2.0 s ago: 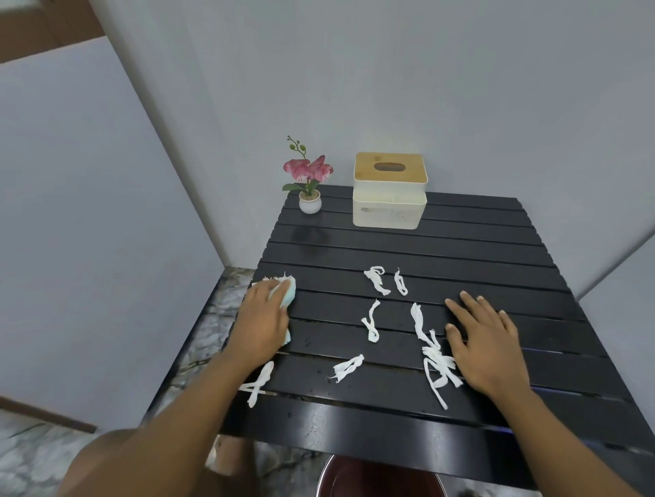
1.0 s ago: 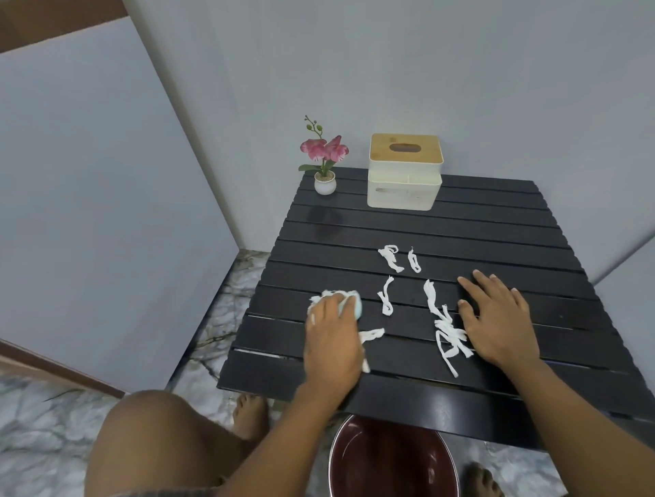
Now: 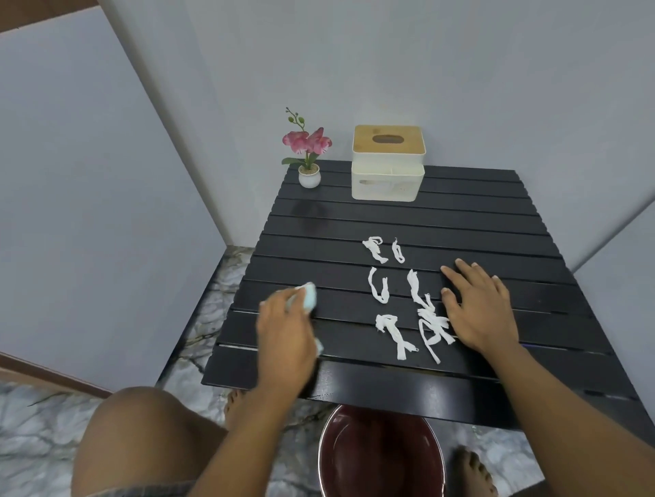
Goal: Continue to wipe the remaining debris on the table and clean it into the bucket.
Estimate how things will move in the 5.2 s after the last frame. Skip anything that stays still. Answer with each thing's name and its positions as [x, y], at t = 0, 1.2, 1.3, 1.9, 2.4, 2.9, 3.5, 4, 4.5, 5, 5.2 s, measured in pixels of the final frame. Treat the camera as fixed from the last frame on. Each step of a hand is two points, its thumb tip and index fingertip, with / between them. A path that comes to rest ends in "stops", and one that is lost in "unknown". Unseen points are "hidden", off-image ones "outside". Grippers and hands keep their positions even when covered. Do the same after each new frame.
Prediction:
light blue cloth: [308, 307] [344, 274] [340, 261] [307, 246] [414, 233] [481, 269] [492, 292] [421, 314] [430, 301] [384, 235] [381, 282]
knotted white paper strip: [375, 248] [375, 248] [375, 248] [375, 248] [375, 248] [375, 248] [375, 248] [375, 248] [375, 248] [375, 248] [371, 299]
tangled white paper strips: [430, 316] [430, 316] [430, 316] [430, 316] [430, 316] [430, 316] [430, 316] [406, 316] [406, 321] [406, 321] [403, 327]
left hand: [299, 325]/[301, 296] [335, 280]/[341, 256] [337, 262]/[341, 233] [293, 247]/[291, 231] [340, 265]/[337, 244] stops
right hand: [447, 289]/[446, 267] [446, 286]/[447, 267] [430, 279]/[430, 256] [325, 251]/[303, 237] [415, 235]/[420, 226] [477, 264]/[481, 244] [489, 298]/[495, 273] [418, 320]/[409, 304] [433, 307]/[422, 286] [384, 231]/[371, 221] [392, 290]/[365, 278]

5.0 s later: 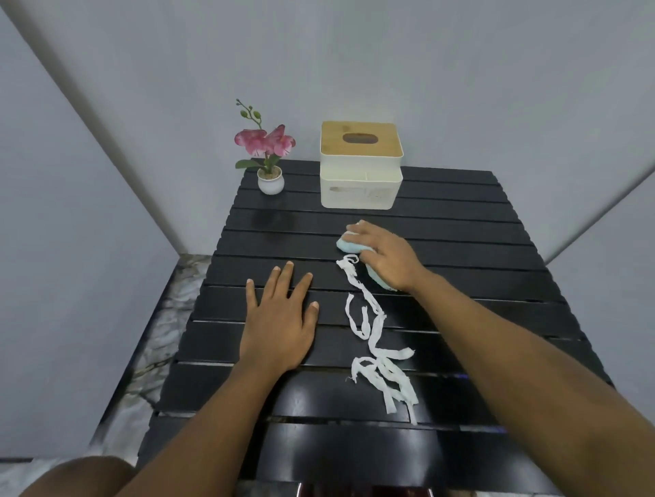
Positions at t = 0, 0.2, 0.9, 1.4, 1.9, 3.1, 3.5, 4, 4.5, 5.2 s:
light blue cloth: [360, 252] [360, 314] [378, 319] [477, 362] [418, 375] [423, 391] [420, 382] [437, 401] [474, 409] [472, 406]
knotted white paper strip: [349, 267] [349, 333] [355, 371] [355, 371] [355, 371] hidden hidden hidden hidden hidden
tangled white paper strips: [389, 361] [389, 370] [384, 443] [384, 443] [384, 443] [384, 443] [384, 443] [384, 443] hidden hidden
left hand: [312, 299]/[306, 269] [310, 300]/[305, 270] [312, 302]/[306, 272] [313, 370]/[313, 325] [310, 383]/[310, 340] [308, 383]/[309, 342] [310, 382]/[310, 338] [369, 383]/[364, 328] [499, 388]/[480, 370] [461, 381]/[472, 354]
right hand: [361, 249]/[345, 236] [374, 324]/[342, 309] [394, 337]/[365, 309] [491, 381]/[475, 343] [432, 385]/[424, 348] [421, 376]/[411, 336] [430, 360]/[429, 348] [425, 344]/[415, 334] [528, 365]/[520, 353] [526, 352]/[505, 357]

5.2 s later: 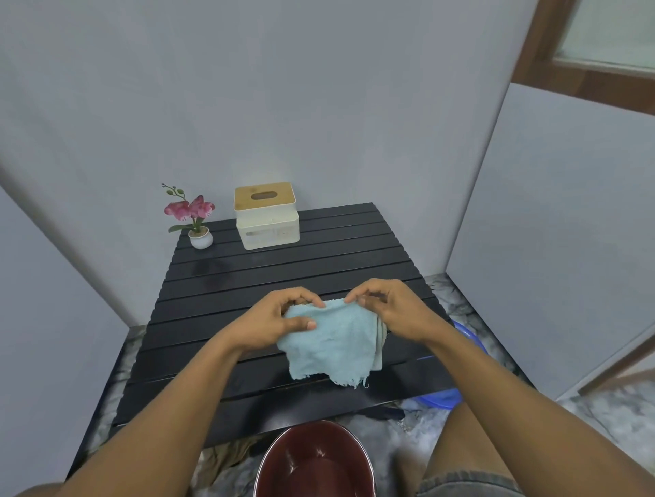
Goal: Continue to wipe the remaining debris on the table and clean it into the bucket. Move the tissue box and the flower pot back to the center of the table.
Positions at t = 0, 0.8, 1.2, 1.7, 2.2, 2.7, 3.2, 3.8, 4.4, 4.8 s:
light blue cloth: [336, 341] [405, 351] [404, 356] [405, 353] [406, 347] [397, 342] [400, 335] stops
white tissue box with wooden lid: [266, 215] [266, 215] [266, 215] [266, 215] [266, 215] [266, 215] [266, 215] [267, 214] [337, 205] [356, 206]
left hand: [319, 323]/[325, 306] [380, 329]/[388, 308] [383, 331]/[390, 305] [378, 328]/[384, 300] [388, 329]/[394, 306] [394, 355]/[388, 320] [271, 234]/[260, 216] [253, 236]/[241, 206] [322, 223]/[315, 196] [342, 223]/[335, 197]
right hand: [358, 298]/[345, 303] [430, 310]/[415, 300] [437, 313]/[412, 301] [432, 308]/[413, 296] [436, 300]/[434, 302] [415, 335]/[408, 301] [316, 233]/[318, 205] [277, 236]/[287, 198] [349, 226]/[357, 191] [367, 225]/[380, 189]

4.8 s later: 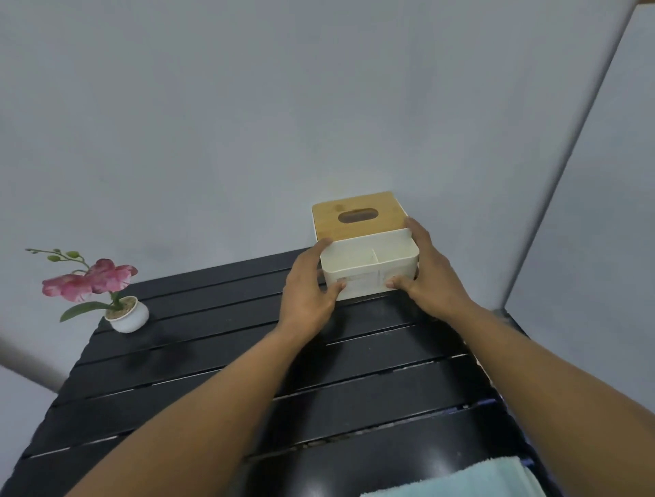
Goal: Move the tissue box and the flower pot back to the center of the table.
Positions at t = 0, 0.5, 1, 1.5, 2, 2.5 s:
pink orchid in white pot: [111, 297] [111, 297] [111, 297] [111, 297] [145, 286] [266, 276]
left hand: [342, 281]/[328, 240] [343, 293]/[308, 232] [217, 352]/[213, 319] [121, 382]/[119, 344] [127, 384]/[124, 345] [265, 376]/[259, 328]
right hand: [386, 281]/[403, 220] [387, 282]/[418, 224] [280, 274]/[269, 238] [117, 333]/[149, 292] [135, 314]/[153, 289] [256, 303]/[267, 283]

